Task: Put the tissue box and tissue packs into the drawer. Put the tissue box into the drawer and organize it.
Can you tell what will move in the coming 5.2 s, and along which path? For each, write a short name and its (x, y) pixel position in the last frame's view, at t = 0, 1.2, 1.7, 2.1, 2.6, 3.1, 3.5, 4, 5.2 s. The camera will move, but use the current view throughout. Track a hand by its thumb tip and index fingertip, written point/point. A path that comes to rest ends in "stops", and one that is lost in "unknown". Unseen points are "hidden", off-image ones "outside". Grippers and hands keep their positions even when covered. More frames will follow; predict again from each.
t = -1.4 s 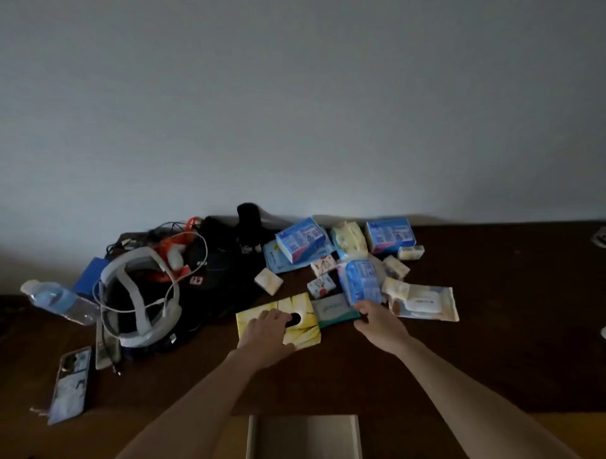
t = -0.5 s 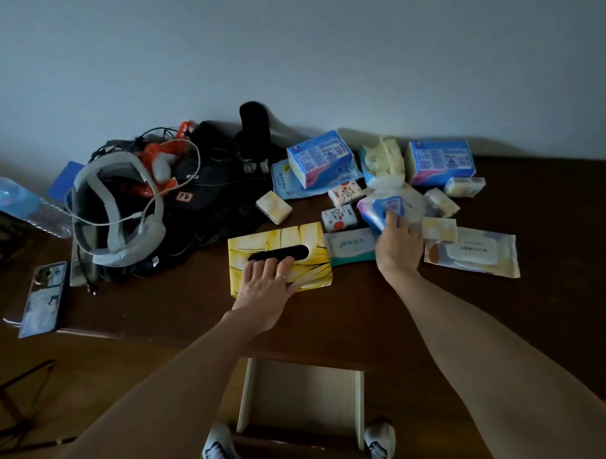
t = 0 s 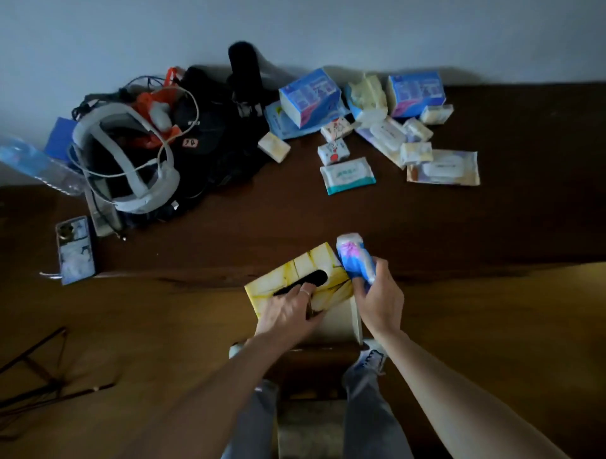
yellow tissue box: (298, 284) (285, 320) (278, 334) (278, 328) (279, 328) (282, 380) stops
crumpled soft blue tissue pack: (356, 258) (322, 308) (321, 326) (321, 314) (337, 329) (333, 340) stops
rectangular blue tissue pack: (311, 97) (311, 97) (311, 97) (311, 97) (311, 97) (311, 97) (311, 97) (304, 98) (365, 112)
left hand: (324, 313)/(316, 284) (297, 317)/(287, 307) (292, 333)/(279, 319) (291, 330)/(280, 319) (293, 323)/(289, 303) (301, 298)/(301, 291) (296, 231)/(295, 218) (287, 163)/(283, 145) (358, 138)/(351, 121)
right hand: (356, 277)/(367, 264) (328, 302)/(336, 291) (330, 318)/(331, 310) (318, 322)/(321, 301) (343, 327)/(345, 318) (332, 297)/(330, 292) (340, 230)/(337, 221) (293, 121)/(321, 88) (388, 98)/(433, 78)

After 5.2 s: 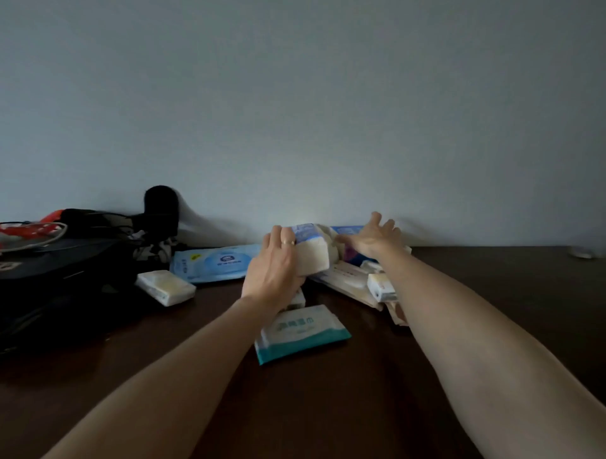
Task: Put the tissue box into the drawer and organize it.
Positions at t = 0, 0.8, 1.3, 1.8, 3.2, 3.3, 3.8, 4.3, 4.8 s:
rectangular blue tissue pack: (309, 248) (287, 232) hidden outside outside outside outside outside outside
rectangular blue tissue pack: (352, 240) (373, 215) hidden outside outside outside outside outside outside
left hand: (304, 267)/(290, 240) (309, 260)/(248, 232) unknown
right hand: (333, 233)/(375, 218) (359, 221)/(408, 197) unknown

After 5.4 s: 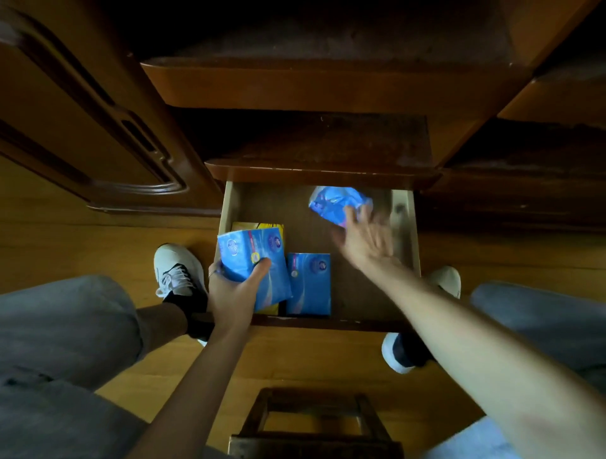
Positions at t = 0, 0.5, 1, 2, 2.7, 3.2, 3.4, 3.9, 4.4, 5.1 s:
yellow tissue box: (263, 232) (263, 232) (263, 232) (261, 253) (273, 258) (275, 283) stops
rectangular blue tissue pack: (255, 267) (268, 271) (339, 282) (339, 289) stops
rectangular blue tissue pack: (309, 283) (364, 289) (383, 289) stops
left hand: (268, 258)/(233, 255) (279, 267)/(251, 258) (328, 275)/(318, 281) (288, 260)/(270, 235) (262, 281)/(292, 250) (307, 293)/(293, 299) (306, 275)/(290, 271) (279, 305)/(274, 256) (283, 302)/(283, 250) (287, 299)/(278, 254)
right hand: (332, 233)/(349, 207) (348, 294)/(345, 253) (367, 293)/(364, 251) (346, 255)/(349, 243) (340, 271)/(342, 249) (336, 271)/(334, 249) (318, 270)/(315, 248) (301, 281)/(306, 257) (303, 279)/(323, 247) (323, 230)/(329, 206)

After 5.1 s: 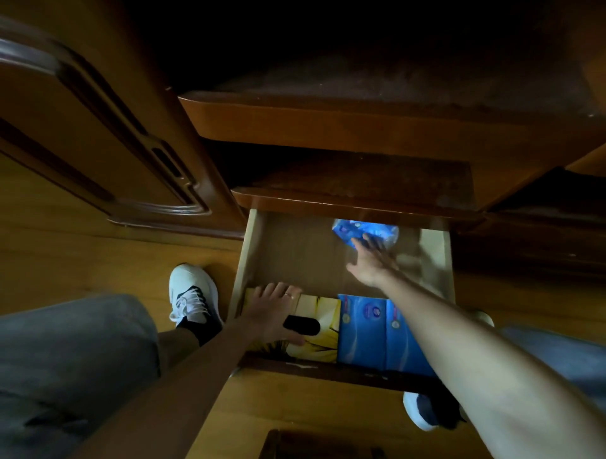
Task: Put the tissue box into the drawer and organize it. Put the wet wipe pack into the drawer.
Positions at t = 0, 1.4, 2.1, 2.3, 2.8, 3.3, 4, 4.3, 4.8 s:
crumpled soft blue tissue pack: (365, 235) (287, 270) stops
teal and white wet wipe pack: hidden hidden outside outside outside outside hidden hidden (388, 272)
beige wet wipe pack: hidden hidden outside outside outside outside hidden hidden (403, 260)
left hand: (305, 341)/(298, 287) (263, 283)/(248, 242) outside outside outside outside unknown
right hand: (346, 264)/(354, 237) (329, 273)/(326, 246) outside outside outside outside unknown

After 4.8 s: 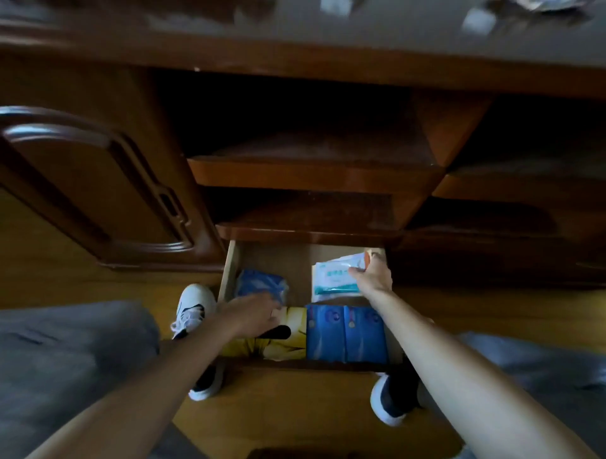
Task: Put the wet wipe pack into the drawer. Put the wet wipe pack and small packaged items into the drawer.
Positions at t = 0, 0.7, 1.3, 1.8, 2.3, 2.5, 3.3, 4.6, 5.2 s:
teal and white wet wipe pack: (337, 278) (338, 292) (343, 281) stops
beige wet wipe pack: (347, 268) (336, 280) (354, 275) stops
large light blue wet wipe pack: outside outside outside outside outside outside outside (343, 291) (340, 297)
small pale yellow pocket tissue pack: outside outside outside outside outside outside outside (267, 326) (257, 308)
left hand: (280, 316)/(280, 308) (285, 329)/(284, 302) (299, 63)/(314, 53) outside outside outside outside (261, 333)/(272, 313) (251, 307)/(241, 292)
right hand: (351, 266)/(365, 261) (349, 295)/(348, 269) (374, 67)/(358, 72) outside outside outside outside (362, 281)/(362, 286) (359, 285)/(359, 293)

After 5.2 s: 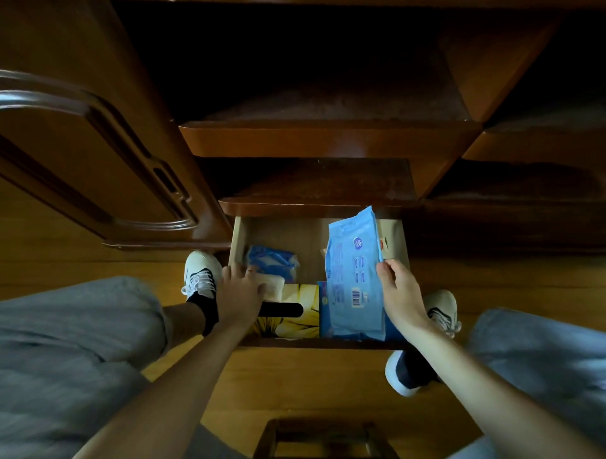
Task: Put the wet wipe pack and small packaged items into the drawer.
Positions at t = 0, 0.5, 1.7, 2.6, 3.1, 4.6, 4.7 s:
teal and white wet wipe pack: (361, 259) (361, 259) (346, 250) (341, 250) (356, 253) (351, 262) (351, 262)
beige wet wipe pack: (371, 250) (371, 250) (358, 270) (335, 246) (359, 251) (359, 257) (359, 257)
large light blue wet wipe pack: (356, 274) (307, 272) (314, 241) (326, 246) (342, 259) stops
small pale yellow pocket tissue pack: (268, 287) (262, 287) (262, 287) (275, 278) (275, 278) (295, 271) (322, 255)
left hand: (261, 285)/(251, 270) (295, 254)/(297, 256) (317, 244)/(327, 243) (277, 275)/(275, 268) (278, 285)/(270, 267) (277, 273)/(269, 265) (272, 269)/(269, 260)
right hand: (377, 262)/(377, 269) (325, 273)/(310, 272) (361, 240)/(361, 226) (356, 245)/(345, 221) (309, 260)/(315, 234) (307, 268)/(308, 274) (333, 256)/(331, 261)

